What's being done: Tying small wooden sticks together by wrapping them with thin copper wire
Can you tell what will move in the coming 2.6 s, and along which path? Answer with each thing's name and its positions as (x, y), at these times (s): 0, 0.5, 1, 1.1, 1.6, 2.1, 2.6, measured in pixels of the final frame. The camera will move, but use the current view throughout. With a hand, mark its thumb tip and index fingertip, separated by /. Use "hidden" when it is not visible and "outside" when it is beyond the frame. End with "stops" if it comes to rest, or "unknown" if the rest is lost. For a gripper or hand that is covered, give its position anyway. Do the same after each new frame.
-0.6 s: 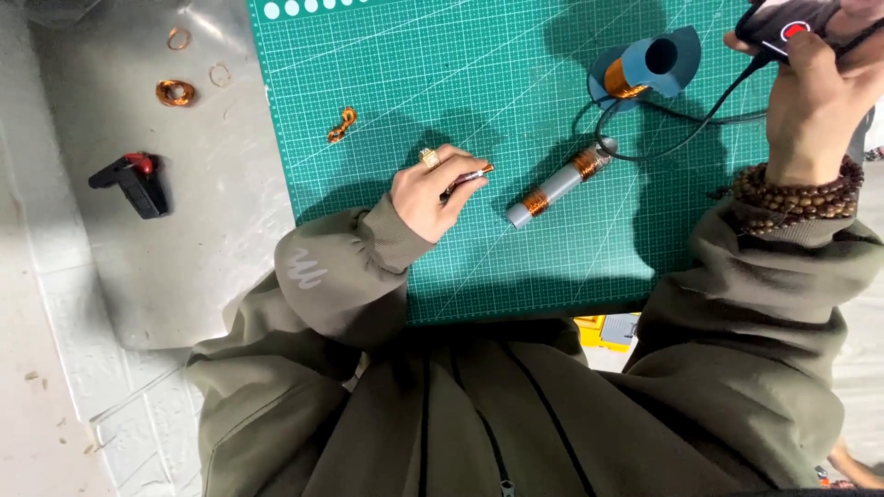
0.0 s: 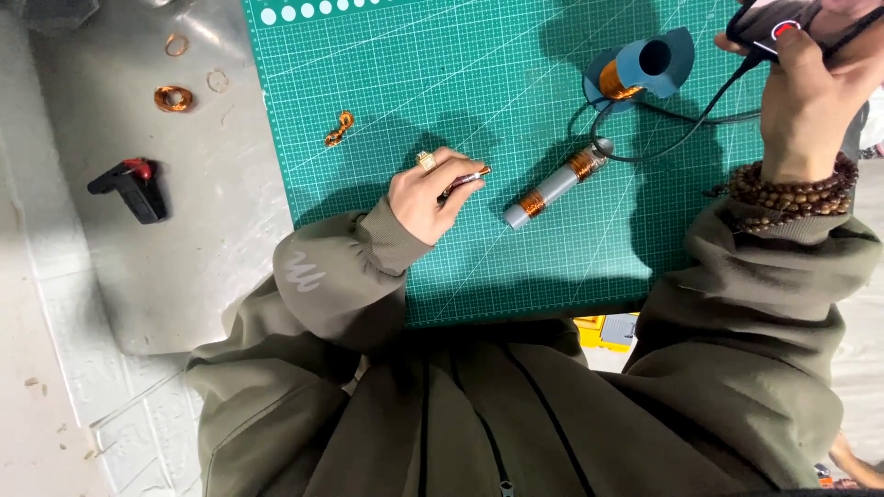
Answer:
black smartphone with charging cable: (804, 17) (753, 33) (652, 53) (649, 56) (668, 88) (679, 94) (672, 89)
right hand: (785, 19)/(817, 1) (732, 67)/outside (735, 47)/outside (710, 66)/outside (678, 161)/(663, 48) (645, 206)/(691, 47) (649, 181)/(700, 27)

